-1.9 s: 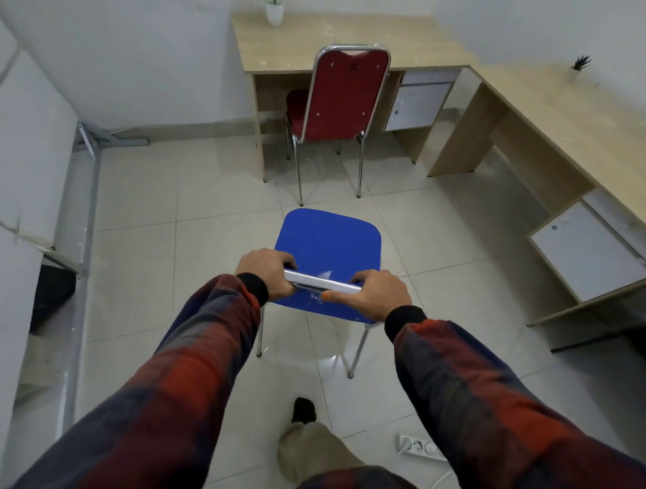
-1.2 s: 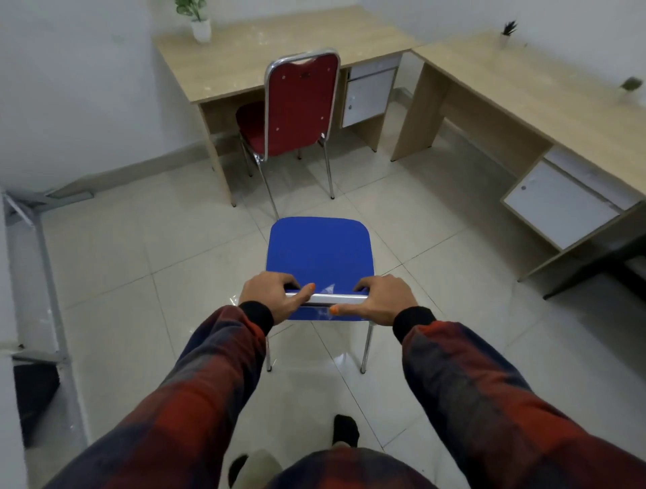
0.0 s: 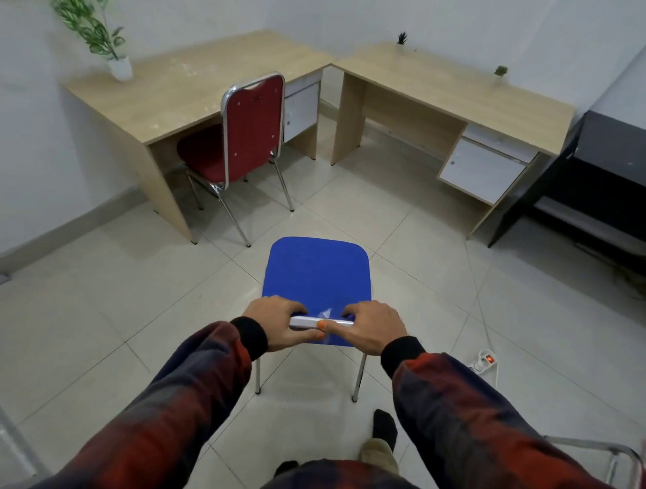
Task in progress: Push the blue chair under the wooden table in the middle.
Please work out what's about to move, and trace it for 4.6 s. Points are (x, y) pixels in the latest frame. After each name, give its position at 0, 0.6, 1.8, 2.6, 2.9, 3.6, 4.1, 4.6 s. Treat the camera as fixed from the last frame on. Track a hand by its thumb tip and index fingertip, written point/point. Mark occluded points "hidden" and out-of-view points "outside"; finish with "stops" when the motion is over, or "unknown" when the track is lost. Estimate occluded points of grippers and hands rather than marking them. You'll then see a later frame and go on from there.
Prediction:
blue chair with chrome frame: (318, 291) (327, 248) (373, 194) (373, 204) (380, 198) (410, 190) (407, 192) (403, 183)
left hand: (322, 328)/(302, 319) (332, 252)/(316, 269) (383, 195)/(367, 210) (380, 207)/(364, 218) (389, 202)/(372, 212) (411, 181)/(393, 194) (393, 183)/(373, 195) (401, 180)/(387, 189)
right hand: (321, 319)/(345, 325) (352, 255)/(365, 275) (399, 198)/(411, 216) (401, 217)/(407, 238) (406, 211)/(412, 229) (429, 186)/(436, 204) (408, 189)/(415, 210) (422, 183)/(434, 205)

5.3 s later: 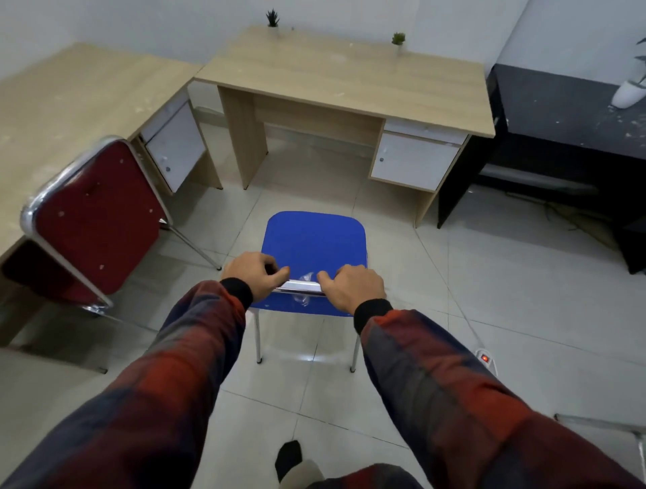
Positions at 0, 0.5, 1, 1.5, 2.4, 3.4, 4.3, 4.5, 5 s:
blue chair with chrome frame: (312, 265) (280, 240) (286, 203) (312, 179) (318, 150) (258, 116) (292, 91) (300, 90) (310, 92)
left hand: (287, 267)/(273, 282) (251, 240)/(241, 250) (254, 204)/(246, 214) (303, 180)/(294, 194) (302, 151)/(296, 161) (244, 112)/(236, 118) (289, 85)/(282, 93) (296, 83)/(289, 90) (298, 84)/(289, 95)
right hand: (325, 270)/(345, 291) (288, 246)/(306, 267) (288, 208)/(307, 227) (333, 180)/(343, 194) (333, 148)/(346, 164) (273, 119)/(282, 136) (314, 91)/(319, 103) (322, 90)/(327, 101) (323, 89)/(328, 100)

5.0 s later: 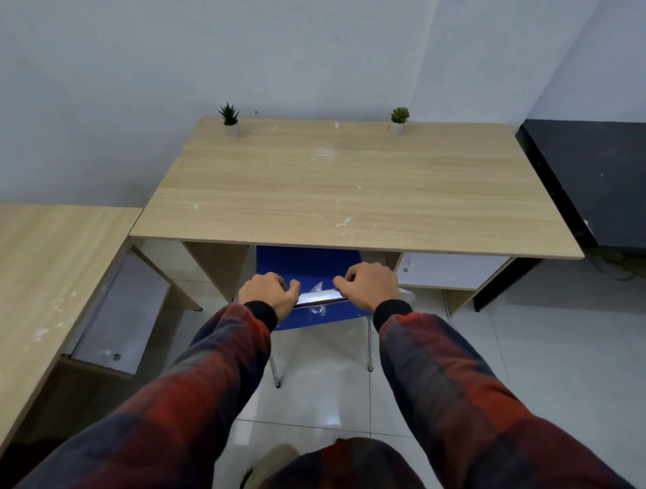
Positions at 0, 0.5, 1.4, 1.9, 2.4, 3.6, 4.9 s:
blue chair with chrome frame: (316, 287) (303, 284) (312, 278) (312, 279) (306, 280) (299, 276) (296, 249)
left hand: (295, 279)/(283, 301) (260, 267)/(247, 275) (247, 242)/(241, 256) (248, 244)/(246, 261) (243, 242)/(246, 251) (258, 301)/(241, 252) (255, 375)/(253, 343)
right hand: (337, 277)/(348, 292) (310, 269)/(320, 284) (301, 249)/(309, 273) (306, 250)/(316, 267) (294, 249)/(313, 264) (298, 281)/(308, 252) (286, 360)/(302, 325)

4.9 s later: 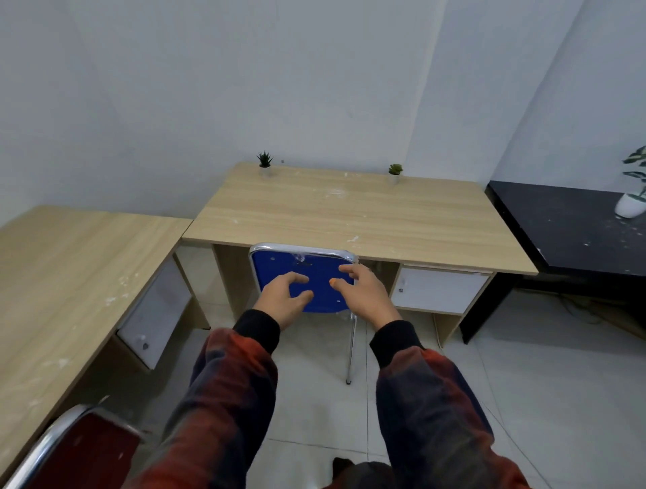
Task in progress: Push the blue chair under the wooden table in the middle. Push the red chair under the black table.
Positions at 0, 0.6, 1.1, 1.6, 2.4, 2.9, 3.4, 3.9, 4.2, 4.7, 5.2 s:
left hand: (310, 289)/(306, 275) (321, 381)/(316, 353) outside outside unknown
right hand: (332, 278)/(339, 264) (367, 375)/(375, 346) outside outside unknown

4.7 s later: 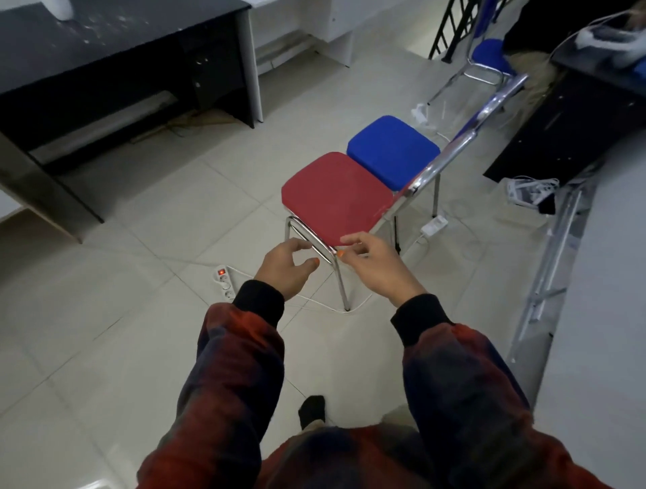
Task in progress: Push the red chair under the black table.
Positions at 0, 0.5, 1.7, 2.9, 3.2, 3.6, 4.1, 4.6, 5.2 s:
red chair with chrome frame: (341, 202) (341, 202) (341, 202) (339, 200) (344, 204) (342, 205) (327, 205) (310, 204) (309, 200)
left hand: (316, 257)/(311, 243) (386, 239)/(377, 227) (461, 166)/(448, 159) (442, 141)/(429, 165) (468, 149)/(455, 178) (482, 171)/(461, 170) (431, 163)/(424, 159) (391, 170)/(385, 164) (400, 160)/(382, 159)
right hand: (340, 250)/(338, 242) (406, 225)/(402, 217) (496, 151)/(486, 148) (458, 133)/(459, 150) (487, 155)/(472, 160) (485, 163)/(471, 161) (449, 150)/(437, 149) (416, 156)/(405, 156) (411, 156)/(400, 153)

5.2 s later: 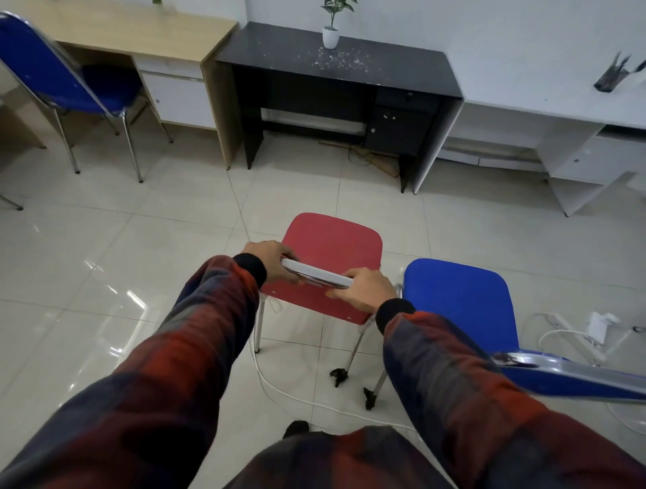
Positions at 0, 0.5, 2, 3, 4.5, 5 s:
red chair with chrome frame: (325, 265) (324, 262) (369, 229) (328, 201) (322, 189) (340, 180)
left hand: (302, 280)/(296, 264) (310, 249)/(291, 259) (344, 228)/(333, 240) (306, 187)/(299, 197) (288, 177)/(283, 186) (332, 174)/(318, 190)
right hand: (325, 290)/(338, 282) (318, 276)/(339, 281) (379, 242)/(387, 251) (334, 201)/(347, 216) (317, 192)/(332, 207) (356, 179)/(363, 195)

